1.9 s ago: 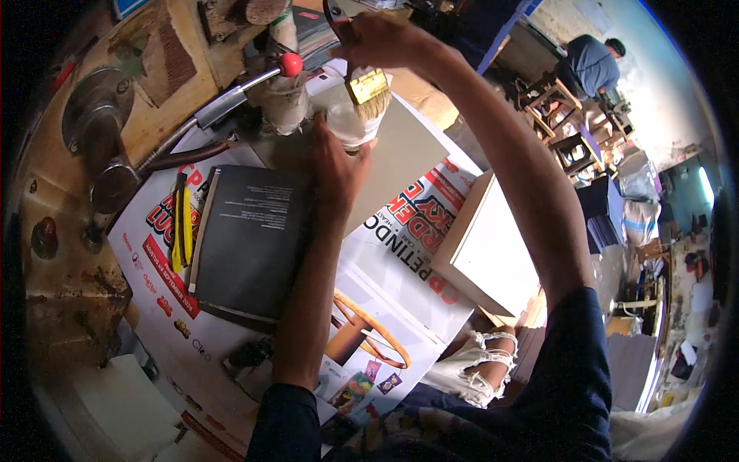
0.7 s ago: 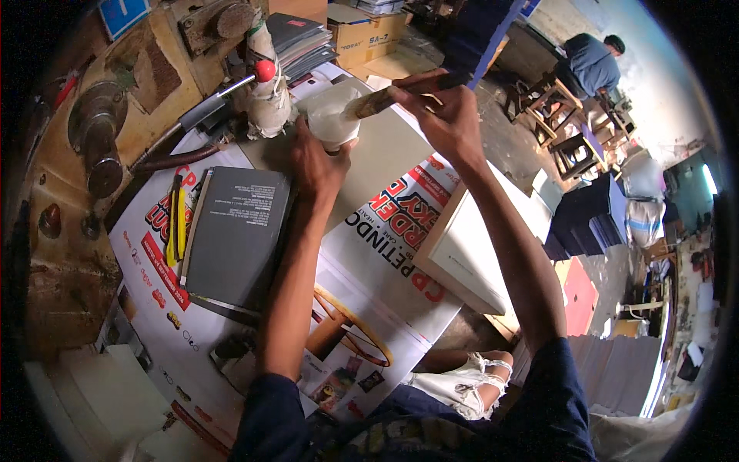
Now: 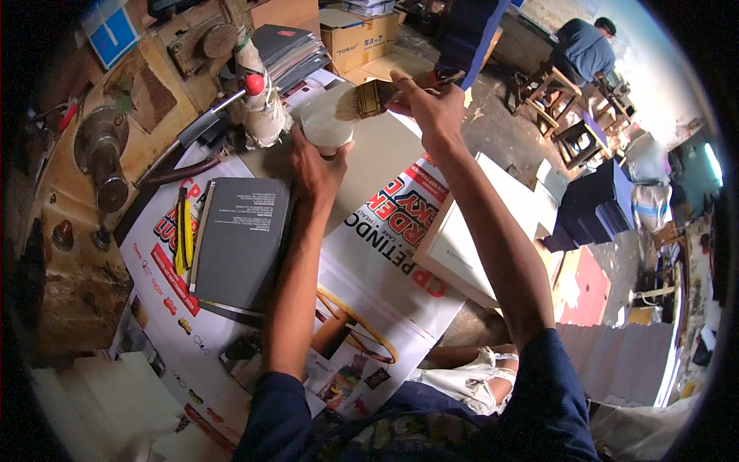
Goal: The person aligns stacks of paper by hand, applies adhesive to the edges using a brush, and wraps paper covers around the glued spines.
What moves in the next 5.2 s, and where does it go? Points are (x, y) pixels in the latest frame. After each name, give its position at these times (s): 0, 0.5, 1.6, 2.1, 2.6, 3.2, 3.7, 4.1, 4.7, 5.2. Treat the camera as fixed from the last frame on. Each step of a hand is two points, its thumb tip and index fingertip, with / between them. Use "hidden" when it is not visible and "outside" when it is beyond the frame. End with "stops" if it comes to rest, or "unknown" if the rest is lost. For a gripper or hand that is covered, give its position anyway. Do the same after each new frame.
wide glue brush: (390, 92) (441, 112) (533, 266) (534, 284) (521, 263) (513, 275) (547, 292) (527, 337) (540, 312) (535, 297)
left hand: (349, 145)/(303, 122) (343, 146)/(296, 121) (518, 206)/(522, 189) (516, 204)/(522, 189) unknown
right hand: (399, 71)/(405, 79) (453, 93)/(454, 105) (531, 273)/(532, 262) (535, 281)/(536, 273) (533, 262)/(523, 256) (527, 273)/(517, 270) (550, 291)/(546, 287) (522, 341)/(535, 325) (528, 326)/(540, 310) (536, 298)/(537, 291)

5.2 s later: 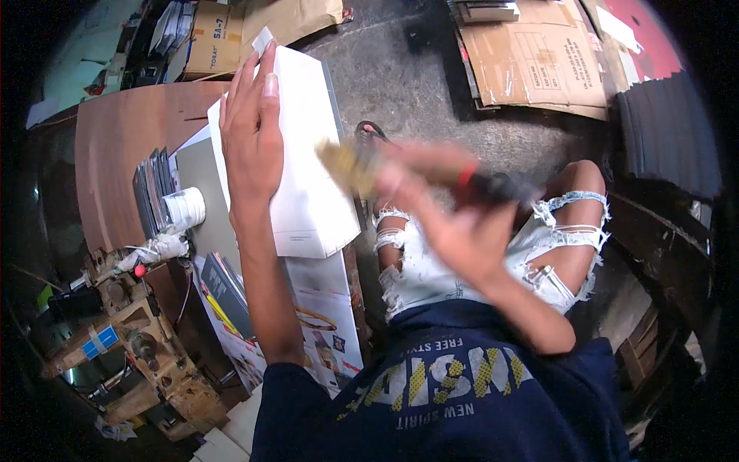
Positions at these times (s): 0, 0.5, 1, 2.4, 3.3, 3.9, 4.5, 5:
wide glue brush: (404, 176) (399, 173) (392, 178) (373, 172) (342, 130) (348, 253) (398, 292) (442, 206)
right hand: (400, 181)/(408, 158) (388, 176)/(390, 163) (389, 184)/(392, 162) (373, 187)/(368, 150) (349, 160)/(332, 114) (354, 262)/(340, 226) (401, 294)/(395, 268) (449, 227)/(446, 185)

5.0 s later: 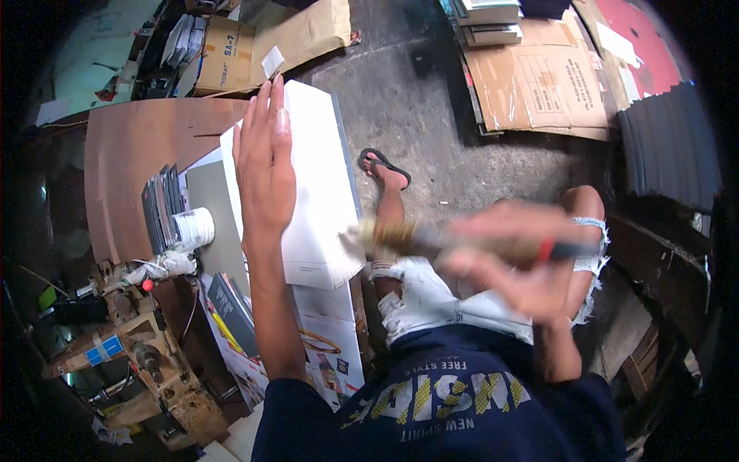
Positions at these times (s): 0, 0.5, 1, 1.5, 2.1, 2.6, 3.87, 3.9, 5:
wide glue brush: (448, 243) (361, 22) (395, 28) (390, 71) (379, 5) (423, 248) (374, 257) (375, 263) (131, 268)
left hand: (281, 118)/(278, 79) (282, 123)/(281, 84) (281, 125)/(280, 84) (278, 131)/(277, 87) (284, 120)/(281, 79) (285, 116)/(281, 77) (293, 95)/(266, 70) (293, 96)/(269, 74) (244, 202)/(262, 198)
right hand: (454, 262)/(452, 223) (372, 41)/(376, 27) (401, 34)/(403, 16) (386, 72)/(411, 67) (372, 8)/(395, 19) (409, 219)/(423, 204) (397, 200)/(407, 177) (399, 218)/(408, 196) (139, 223)/(139, 202)

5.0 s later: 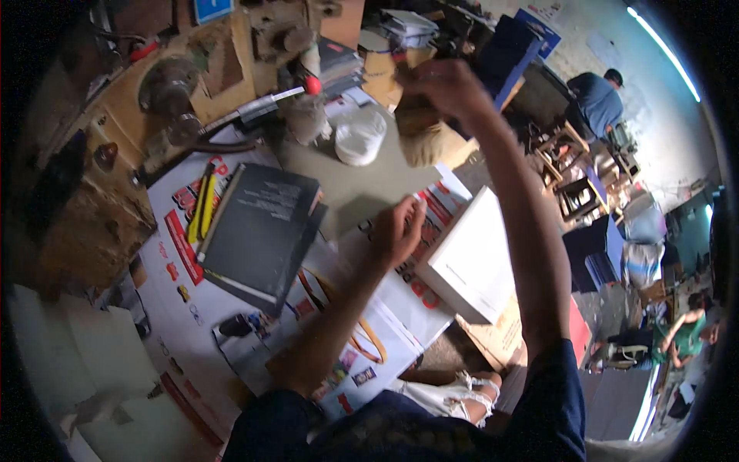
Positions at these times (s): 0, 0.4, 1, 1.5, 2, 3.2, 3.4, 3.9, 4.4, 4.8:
wide glue brush: (416, 102) (364, 121) stops
dark cover board with gray backing: (259, 231) (259, 231) (259, 231) (259, 231) (259, 231) (259, 231) (264, 224) (258, 225) (239, 231) (269, 236)
left hand: (427, 205)/(422, 215) (435, 213)/(427, 217) (440, 209)/(431, 218) (440, 208)/(431, 217) (443, 209)/(433, 218) (431, 215)/(423, 215) (433, 217)/(425, 215) (424, 206)/(416, 205) (426, 207)/(417, 206) (444, 214)/(434, 214)
right hand: (407, 89)/(416, 85) (354, 107)/(363, 97) outside outside outside (241, 305)/(235, 269) (243, 280)/(246, 247) (229, 301)/(223, 272) (233, 288)/(229, 256) (267, 318)/(242, 274)

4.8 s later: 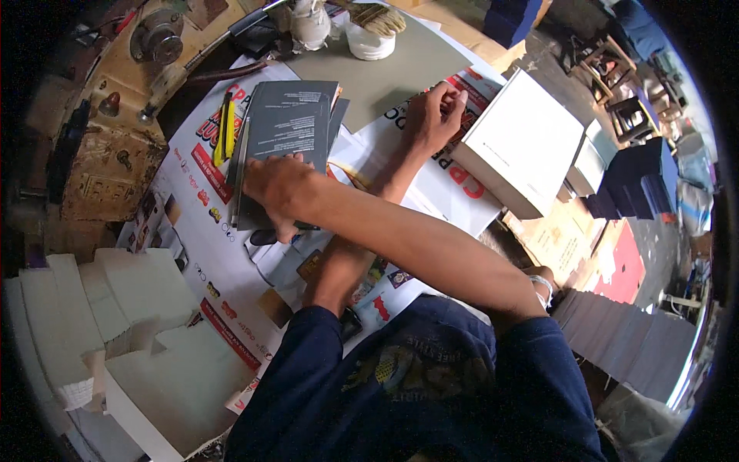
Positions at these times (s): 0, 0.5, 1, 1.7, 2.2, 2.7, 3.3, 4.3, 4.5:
thick stack of sewn white pages: (522, 144) (522, 144) (522, 144) (522, 144) (509, 140) (502, 154) (527, 179) (396, 220) (399, 243)
dark cover board with gray backing: (283, 150) (452, 70) (527, 130) (522, 134) (507, 131) (502, 141) (526, 168) (399, 272) (407, 302)
left hand: (466, 95)/(456, 98) (475, 119)/(472, 102) (464, 121)/(471, 102) (468, 114)/(470, 90) (508, 72)/(503, 76) (479, 70)/(466, 64) (489, 108)/(469, 112) (310, 272)/(290, 230) (308, 285)/(282, 247)
right hand: (290, 232)/(260, 193) (529, 7)/outside (561, 84)/(557, 78) (607, 165)/(602, 162) (473, 226)/(485, 209) (473, 201)/(485, 195) (529, 228)/(529, 223) (489, 268)/(479, 176) (490, 257)/(487, 164)

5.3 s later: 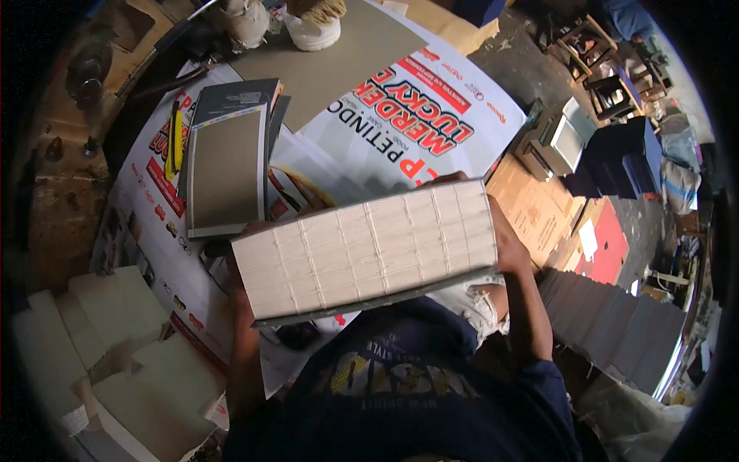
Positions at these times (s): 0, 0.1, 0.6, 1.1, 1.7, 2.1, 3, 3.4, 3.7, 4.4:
thick stack of sewn white pages: (369, 252) (371, 263) (423, 244) (461, 296) (448, 281) (498, 221) (603, 183) (588, 166) (576, 151) (569, 149)
dark cover board with gray backing: (379, 300) (381, 317) (438, 300) (410, 303) (372, 308) (460, 217) (611, 205) (587, 165) (578, 150) (571, 147)
left hand: (289, 308)/(260, 271) (293, 304)/(264, 265) (366, 316)/(332, 243) (465, 365)/(458, 319) (327, 243)/(324, 202) (361, 199)/(345, 161) (634, 182)/(626, 156) (586, 149)/(568, 141) (573, 137)/(554, 134) (566, 137)/(550, 135)
right hand: (451, 253)/(452, 189) (455, 261)/(456, 198) (466, 296)/(464, 244) (453, 309)/(447, 275) (480, 420)/(550, 361) (543, 303)/(554, 247) (596, 231)/(576, 217) (597, 190)/(589, 192) (587, 176)/(581, 175) (583, 170)/(577, 171)

